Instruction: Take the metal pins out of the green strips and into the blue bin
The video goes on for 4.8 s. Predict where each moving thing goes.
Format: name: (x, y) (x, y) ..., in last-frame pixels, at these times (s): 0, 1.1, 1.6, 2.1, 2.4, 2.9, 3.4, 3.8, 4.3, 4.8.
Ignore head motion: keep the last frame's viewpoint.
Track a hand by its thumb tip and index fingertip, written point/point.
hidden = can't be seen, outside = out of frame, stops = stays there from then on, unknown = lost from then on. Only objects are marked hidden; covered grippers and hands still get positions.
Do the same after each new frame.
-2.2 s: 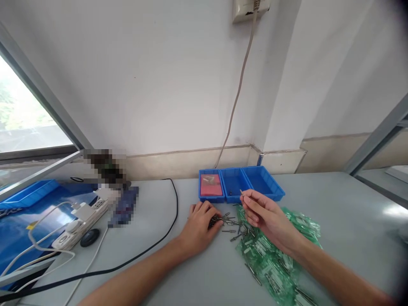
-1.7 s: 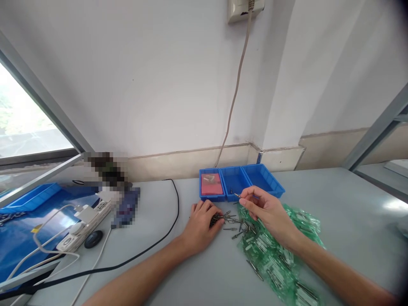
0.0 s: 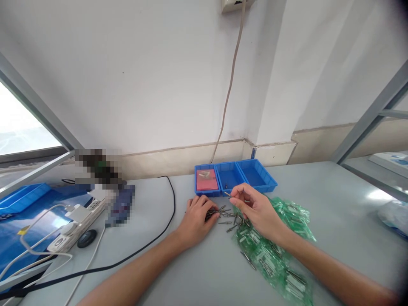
small metal pin: (228, 195) (233, 188) (230, 197) (236, 189) (230, 191) hidden hidden hidden hidden hidden
small metal pin: hidden hidden hidden hidden hidden hidden hidden (225, 212) (234, 190) (237, 189)
right hand: (232, 196)/(233, 198) (236, 191)/(234, 193) (234, 198)/(234, 200) (238, 189)/(233, 194) (236, 193)/(234, 192) (240, 188)/(234, 177) (228, 225)/(229, 225) (230, 213)/(231, 219) (238, 189)/(230, 191) (238, 189)/(238, 186)

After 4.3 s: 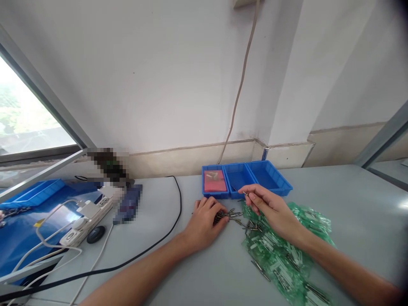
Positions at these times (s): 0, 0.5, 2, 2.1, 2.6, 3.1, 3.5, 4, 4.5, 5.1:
small metal pin: (244, 192) (247, 191) (251, 186) (252, 186) (253, 184) (246, 192) (248, 187) (250, 188) (246, 189) (245, 191)
right hand: (249, 192)/(239, 193) (248, 192)/(249, 189) (254, 185)/(251, 191) (255, 184)/(251, 192) (251, 187)/(254, 189) (246, 194)/(247, 196) (251, 188)/(246, 195) (252, 187)/(248, 195) (249, 192)/(250, 195) (248, 193)/(249, 196)

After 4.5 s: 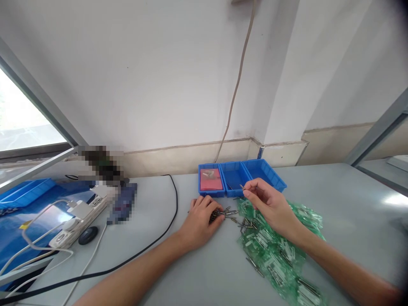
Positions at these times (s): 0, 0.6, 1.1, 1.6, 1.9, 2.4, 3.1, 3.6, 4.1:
right hand: (244, 190)/(246, 193) (244, 191)/(245, 194) (249, 183)/(246, 190) (250, 183)/(246, 189) (250, 183)/(246, 188) (250, 184)/(247, 187) (246, 190)/(244, 192) (247, 187)/(244, 196) (249, 185)/(244, 189)

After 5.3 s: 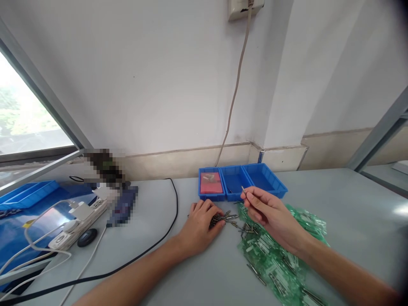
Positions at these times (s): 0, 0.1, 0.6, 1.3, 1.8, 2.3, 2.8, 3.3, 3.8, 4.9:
small metal pin: hidden hidden hidden hidden hidden hidden hidden (232, 220) (238, 203) (239, 202)
right hand: (247, 190)/(244, 199) (246, 190)/(245, 200) (243, 194)/(242, 198) (246, 192)/(246, 202) (247, 191)/(244, 194) (255, 190)/(245, 192) (232, 228)/(232, 219) (237, 216)/(235, 223) (239, 201)/(240, 210) (243, 198)/(241, 207)

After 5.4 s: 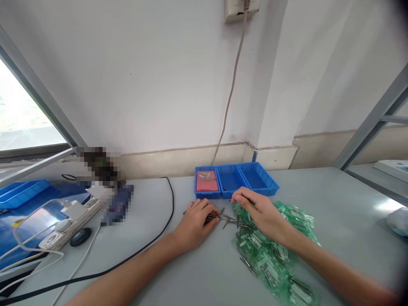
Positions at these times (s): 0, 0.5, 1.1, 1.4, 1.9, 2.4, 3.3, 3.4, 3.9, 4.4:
small metal pin: (233, 200) (235, 194) (234, 195) (235, 196) (236, 194) (234, 190) (238, 187) (238, 187) (236, 190) (236, 190)
right hand: (237, 194)/(234, 205) (238, 191)/(236, 197) (235, 192)/(239, 198) (235, 195)/(237, 194) (238, 188)/(238, 199) (236, 192)/(233, 191) (238, 188)/(236, 195) (239, 188)/(236, 195) (235, 194)/(240, 197) (235, 193)/(243, 199)

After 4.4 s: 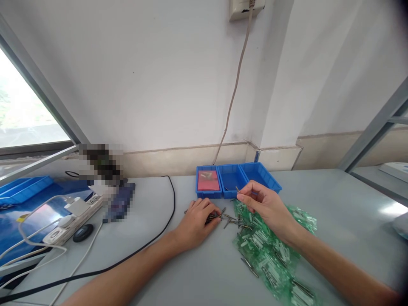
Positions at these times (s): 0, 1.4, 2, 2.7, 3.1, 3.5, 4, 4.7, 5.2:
small metal pin: (238, 190) (238, 189) (240, 185) (242, 182) (240, 185) (239, 191) (243, 186) (241, 192) (244, 186)
right hand: (237, 193)/(245, 199) (238, 192)/(244, 194) (241, 188)/(241, 193) (244, 185)/(241, 190) (241, 188)/(241, 191) (240, 193)/(241, 196) (243, 190)/(242, 192) (240, 196)/(244, 197) (245, 187)/(243, 194)

